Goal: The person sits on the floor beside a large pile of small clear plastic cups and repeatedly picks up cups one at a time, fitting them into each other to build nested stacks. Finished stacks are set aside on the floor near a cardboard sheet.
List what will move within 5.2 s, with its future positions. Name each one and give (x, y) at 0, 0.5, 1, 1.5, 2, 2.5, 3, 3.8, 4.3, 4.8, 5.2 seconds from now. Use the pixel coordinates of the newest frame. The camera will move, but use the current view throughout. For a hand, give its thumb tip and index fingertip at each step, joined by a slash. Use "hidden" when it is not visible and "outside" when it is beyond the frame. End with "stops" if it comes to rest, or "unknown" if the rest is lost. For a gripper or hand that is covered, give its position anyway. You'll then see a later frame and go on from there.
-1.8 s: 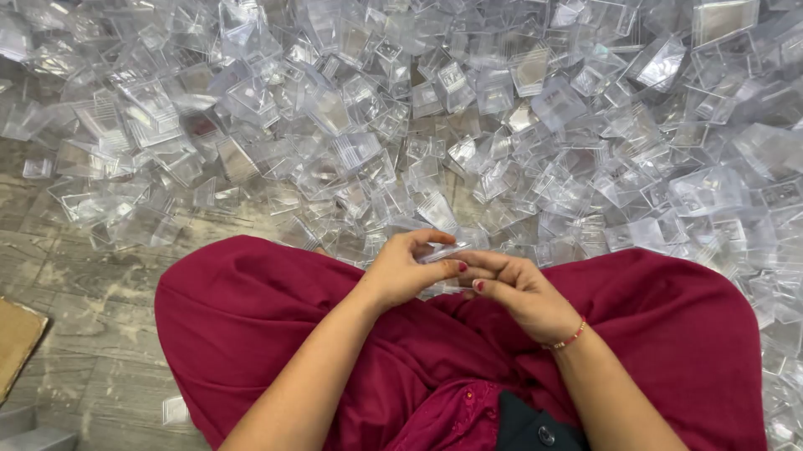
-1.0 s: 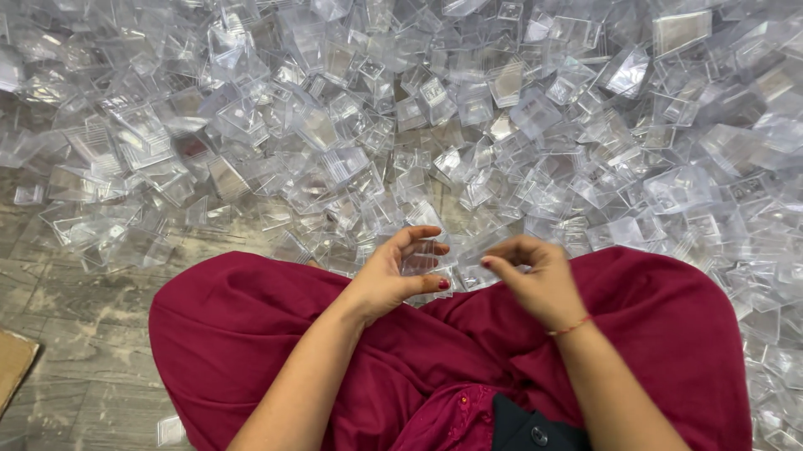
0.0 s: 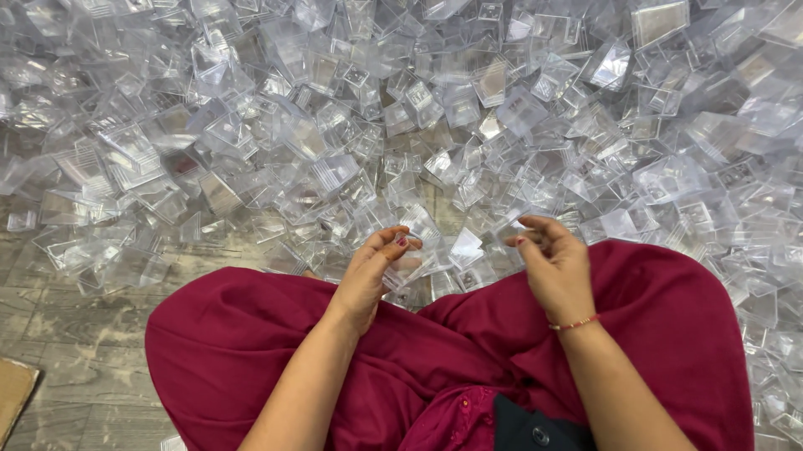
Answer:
stack of nested clear plastic cups: (404, 266) (425, 281) (422, 292) (426, 290) (404, 265) (384, 259) (385, 257) (389, 260) (401, 258) (405, 263) (405, 265)
clear plastic cup: (512, 236) (431, 319) hidden hidden hidden hidden hidden hidden hidden hidden hidden
clear plastic cup: hidden hidden hidden (503, 251) outside outside outside outside hidden hidden hidden
left hand: (401, 242)/(408, 230) (396, 253)/(409, 241) (390, 246)/(424, 235) (401, 252)/(434, 238) (387, 230)/(414, 230) (371, 221)/(397, 224) (371, 219)/(397, 223) (375, 223)/(396, 225) (387, 223)/(406, 224) (393, 228)/(411, 227) (392, 229)/(412, 229)
right hand: (522, 239)/(517, 224) (426, 315)/(438, 304) (469, 249)/(500, 211) (478, 251)/(507, 215) outside outside outside outside outside outside outside

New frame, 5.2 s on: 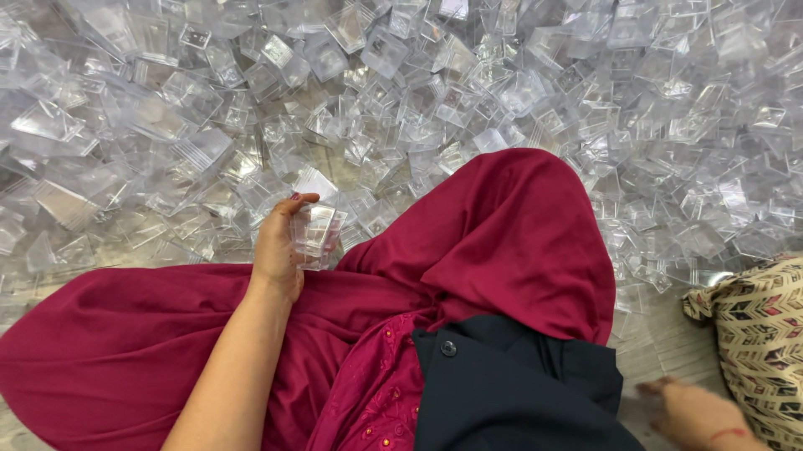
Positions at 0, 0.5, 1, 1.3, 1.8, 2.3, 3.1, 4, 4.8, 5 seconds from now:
stack of nested clear plastic cups: (317, 234) (319, 234) (324, 255) (333, 249) (344, 238) (315, 248) (340, 263) (347, 242) (340, 266) (349, 270)
clear plastic cup: hidden hidden hidden (396, 143) (374, 154) (428, 151) (387, 201) (357, 230) hidden hidden
left hand: (293, 201)/(315, 197) (295, 202)/(314, 195) (302, 219)/(310, 208) (298, 219)/(323, 209) (332, 224)/(334, 203) (277, 220)/(324, 209) (324, 237)/(343, 226) (367, 247)/(350, 203) (327, 230)/(343, 223) (347, 241)/(348, 223)
right hand: (652, 427)/(637, 390) (662, 359)/(666, 338) (381, 180)/(382, 130) (390, 158)/(407, 129) (378, 165)/(377, 139) (439, 142)/(444, 129) (393, 205)/(389, 186) (385, 225)/(362, 230) (385, 165)/(381, 148) (393, 155)/(404, 115)

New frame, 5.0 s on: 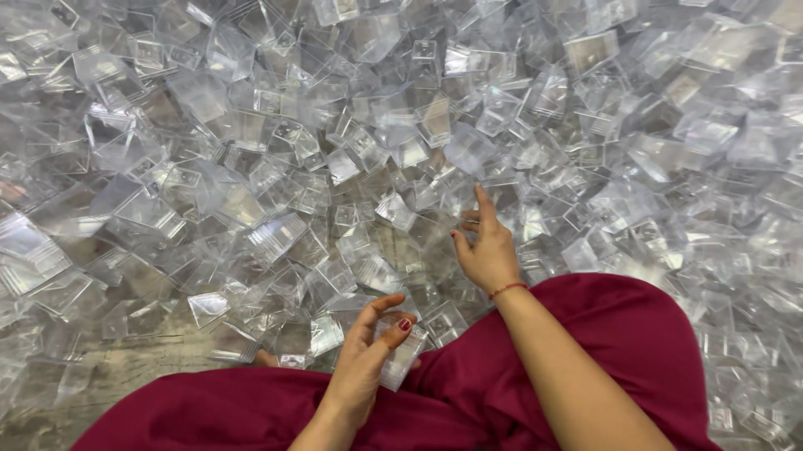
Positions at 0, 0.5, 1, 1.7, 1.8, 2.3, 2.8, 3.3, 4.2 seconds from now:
stack of nested clear plastic cups: (400, 357) (411, 353) (391, 341) (387, 329) (393, 329) (394, 345) (396, 344) (389, 322) (389, 339)
clear plastic cup: hidden (449, 293) (458, 243) (482, 280) (489, 276) hidden hidden hidden hidden
clear plastic cup: hidden hidden hidden hidden hidden hidden (530, 166) (418, 299) hidden
left hand: (402, 328)/(403, 302) (418, 322)/(422, 303) (401, 319)/(395, 291) (420, 342)/(396, 283) (423, 345)/(392, 279) (386, 328)/(393, 290) (387, 324)/(397, 296) (414, 326)/(390, 280) (367, 325)/(393, 287)
right hand: (456, 231)/(472, 191) (462, 273)/(449, 273) (484, 245)/(470, 240) (500, 286)/(493, 270) (517, 279)/(506, 260) (483, 288)/(468, 264) (522, 185)/(542, 167) (443, 293)/(428, 293) (523, 177)/(529, 177)

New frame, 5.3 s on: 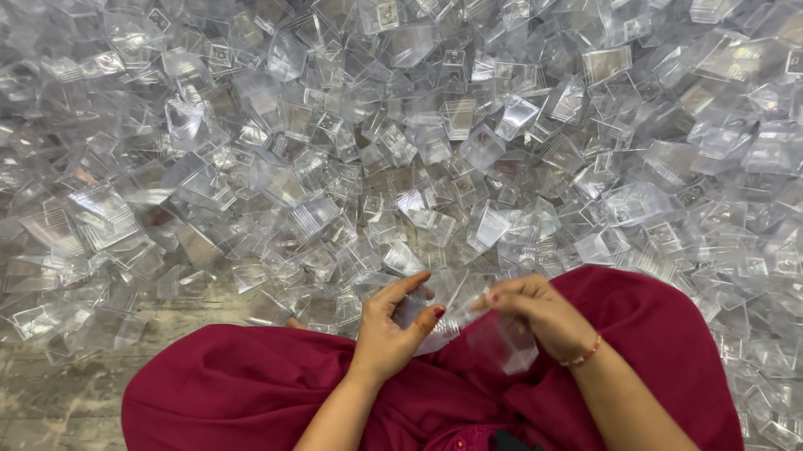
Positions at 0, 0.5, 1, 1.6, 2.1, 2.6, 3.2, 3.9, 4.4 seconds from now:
stack of nested clear plastic cups: (427, 319) (410, 319) (426, 318) (400, 306) (392, 296) (412, 303) (430, 321) (428, 330) (426, 331)
clear plastic cup: (502, 338) (462, 302) (675, 330) outside hidden hidden hidden hidden hidden
left hand: (440, 312)/(428, 277) (405, 284)/(408, 271) (424, 281)/(433, 275) (400, 267)/(407, 264) (372, 255)/(397, 258) (389, 278)/(408, 251) (396, 306)/(422, 272) stops
right hand: (492, 296)/(477, 306) (459, 272)/(459, 271) (723, 327)/(706, 327) outside outside (495, 304)/(505, 264) (503, 305)/(497, 302) (511, 286)/(497, 282) (507, 286)/(493, 280)

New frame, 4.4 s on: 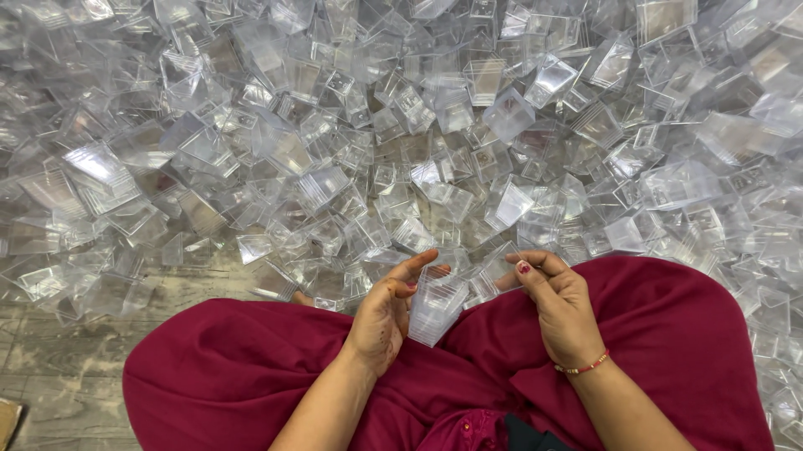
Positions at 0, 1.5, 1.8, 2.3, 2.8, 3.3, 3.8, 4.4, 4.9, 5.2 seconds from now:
stack of nested clear plastic cups: (435, 309) (439, 307) (440, 305) (441, 300) (420, 297) outside outside outside outside outside
clear plastic cup: (494, 274) (474, 285) (474, 285) hidden hidden hidden hidden hidden hidden hidden
left hand: (408, 288)/(436, 255) (456, 323)/(444, 264) (458, 327)/(446, 264) (445, 323)/(440, 269) (378, 265)/(422, 248) outside/(76, 407) outside outside outside/(142, 430) (142, 347)/(122, 330)
right hand: (524, 266)/(508, 259) (510, 307)/(490, 286) (509, 303)/(498, 286) (554, 281)/(546, 260) (556, 265)/(513, 260) (539, 250)/(521, 253) (542, 249)/(526, 250) (534, 248)/(523, 249) (511, 259)/(499, 256) (483, 277)/(474, 263)

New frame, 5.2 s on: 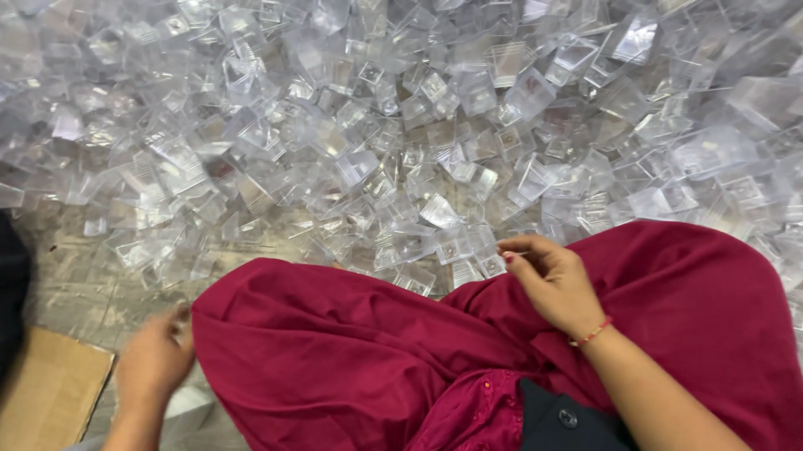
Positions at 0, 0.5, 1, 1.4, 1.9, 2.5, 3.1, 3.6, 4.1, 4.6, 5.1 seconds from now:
small stack of clear plastic cups: hidden (456, 236) (445, 270) (453, 253) (469, 257) (462, 247) (450, 255) (453, 264) (462, 245) (461, 260) (424, 243)
clear plastic cup: hidden hidden (540, 190) (500, 205) (482, 245) (472, 238) hidden hidden hidden hidden hidden
clear plastic cup: hidden hidden hidden hidden hidden hidden hidden (487, 200) (483, 233) (489, 263) (515, 234)
left hand: (205, 315)/(190, 301) (430, 229)/(411, 191) (442, 233)/(447, 218) (474, 261)/(444, 200) (489, 279)/(462, 198) (478, 265)/(467, 217) (473, 262)/(457, 221) (456, 241)/(457, 220) (478, 263)/(474, 228) (481, 275)/(474, 234) (406, 222)/(437, 207)
right hand: (509, 256)/(501, 243) (482, 233)/(481, 227) (528, 208)/(558, 162) (529, 207)/(515, 205) (511, 261)/(492, 250) (511, 250)/(489, 248) (501, 241)/(487, 232) (475, 218)/(481, 179) (503, 265)/(489, 231) (499, 278)/(485, 272) (550, 228)/(538, 223)

